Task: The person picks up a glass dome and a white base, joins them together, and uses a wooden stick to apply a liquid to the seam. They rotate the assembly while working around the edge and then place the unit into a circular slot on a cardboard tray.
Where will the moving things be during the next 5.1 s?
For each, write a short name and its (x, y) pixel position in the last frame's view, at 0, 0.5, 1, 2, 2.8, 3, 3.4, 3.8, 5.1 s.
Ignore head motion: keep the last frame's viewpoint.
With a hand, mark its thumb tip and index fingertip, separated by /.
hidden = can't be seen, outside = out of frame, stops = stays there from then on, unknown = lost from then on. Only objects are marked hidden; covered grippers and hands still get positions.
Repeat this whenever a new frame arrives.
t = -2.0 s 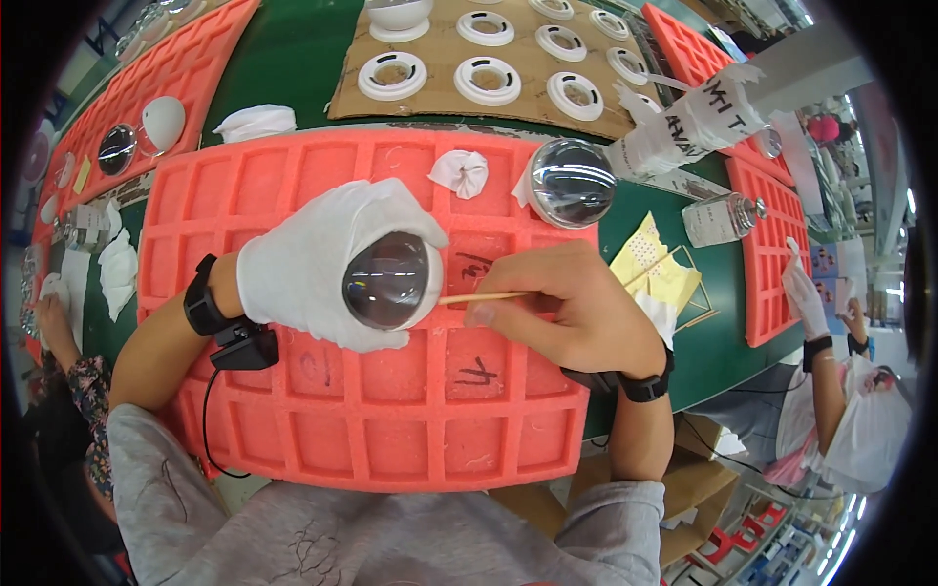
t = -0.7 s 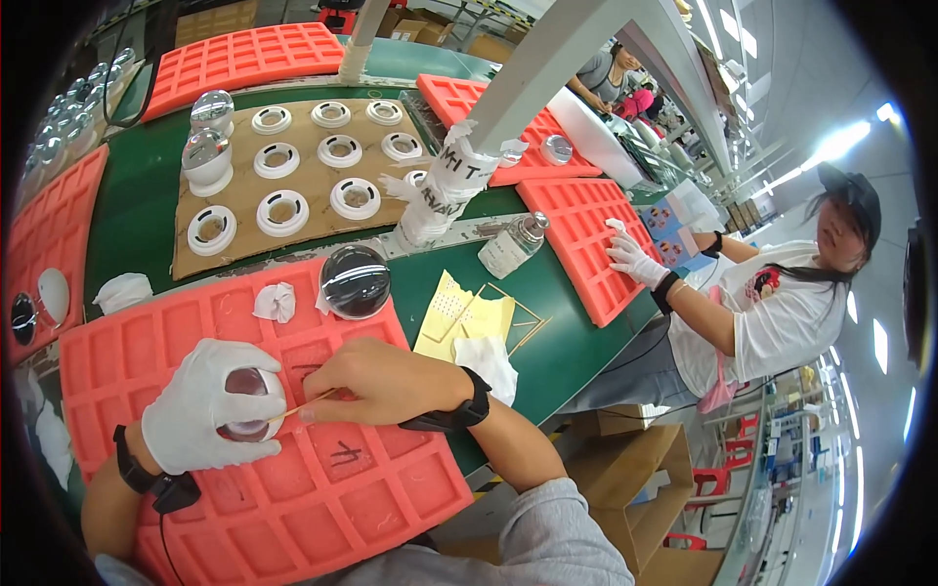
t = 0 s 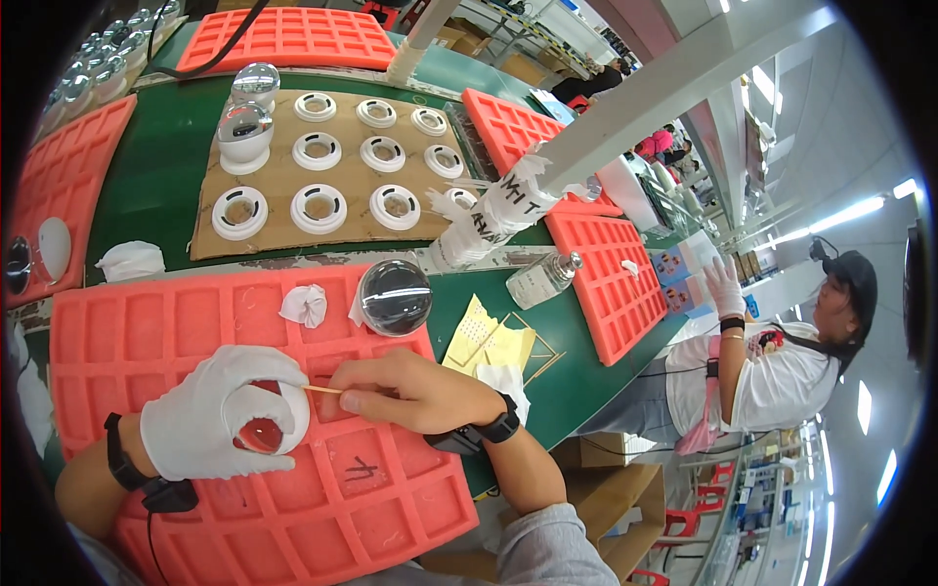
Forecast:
thin wooden stick: (344, 393) (342, 392) (434, 317) (426, 305) (422, 328) (372, 321) (305, 306) (311, 294) (317, 307)
left hand: (285, 473)/(293, 421) (281, 468)/(271, 443) (284, 473)/(261, 448) (283, 469)/(271, 443) (295, 459)/(303, 373) (297, 452)/(300, 372) (293, 469)/(295, 388) (287, 465)/(288, 373) (296, 460)/(292, 384)
right hand: (346, 404)/(336, 407) (347, 401)/(344, 409) (445, 326)/(422, 308) (410, 314)/(369, 340) (422, 321)/(376, 322) (397, 311)/(337, 283) (336, 249)/(314, 338) (350, 244)/(308, 316) (350, 226)/(338, 308)

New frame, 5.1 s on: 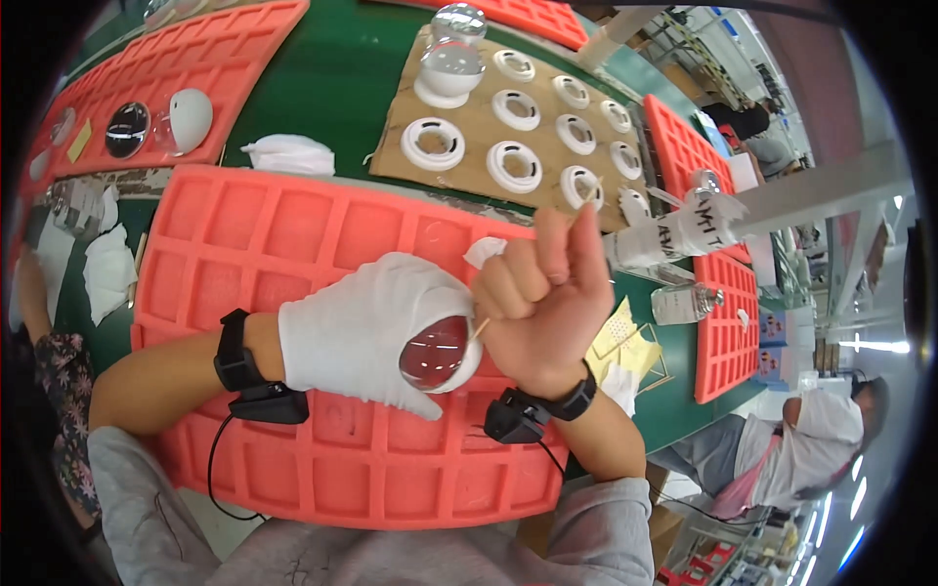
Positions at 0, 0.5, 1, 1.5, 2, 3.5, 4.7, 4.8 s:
glass dome with white base: (441, 352) (457, 367) (466, 376) (466, 384) (468, 382) (462, 359) (446, 347) (447, 344)
thin wooden stick: (531, 270) (565, 332) (552, 296) (552, 351) (543, 389) (538, 309) (466, 340) (471, 341)
left hand: (431, 405)/(459, 332) (450, 391)/(467, 334) (447, 386)/(467, 330) (449, 386)/(466, 336) (459, 387)/(468, 338) (450, 378)/(458, 330) (450, 388)/(449, 327) (451, 387)/(454, 323)
right hand: (586, 206)/(555, 278) (640, 288)/(568, 360) (614, 231)/(575, 305) (654, 307)/(570, 360) (650, 369)/(559, 396) (624, 279)/(581, 339) (477, 370)/(485, 357) (474, 374)/(484, 358)

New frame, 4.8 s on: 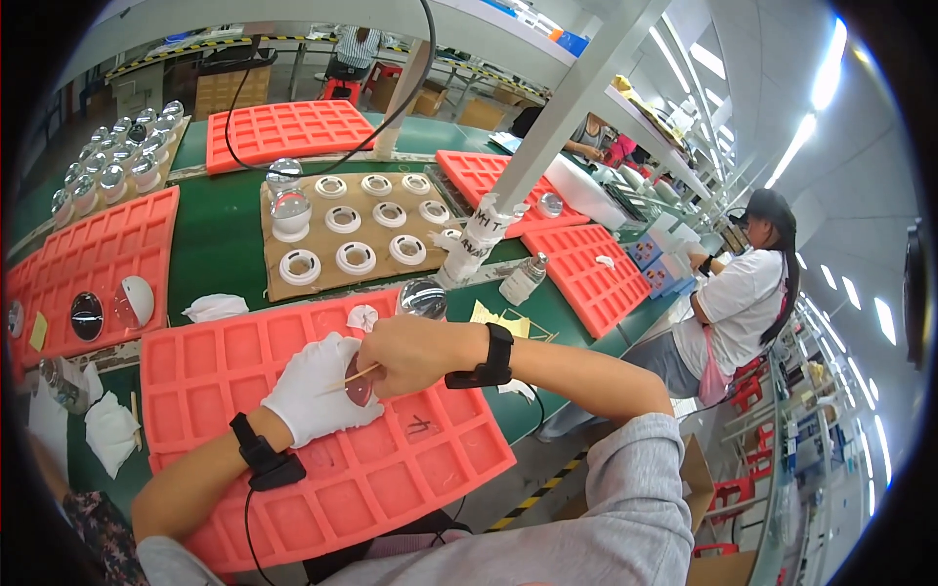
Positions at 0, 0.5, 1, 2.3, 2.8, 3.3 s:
glass dome with white base: (361, 379) (359, 383) (368, 388) (364, 392) (375, 395) (368, 380)
thin wooden stick: (372, 369) (352, 335) (391, 309) (396, 323) (419, 342) (407, 320)
right hand: (384, 387)/(387, 377) (357, 349)/(369, 371) (394, 271)/(394, 314) (420, 274)/(412, 332) (437, 301)/(413, 357) (405, 287)/(420, 326)

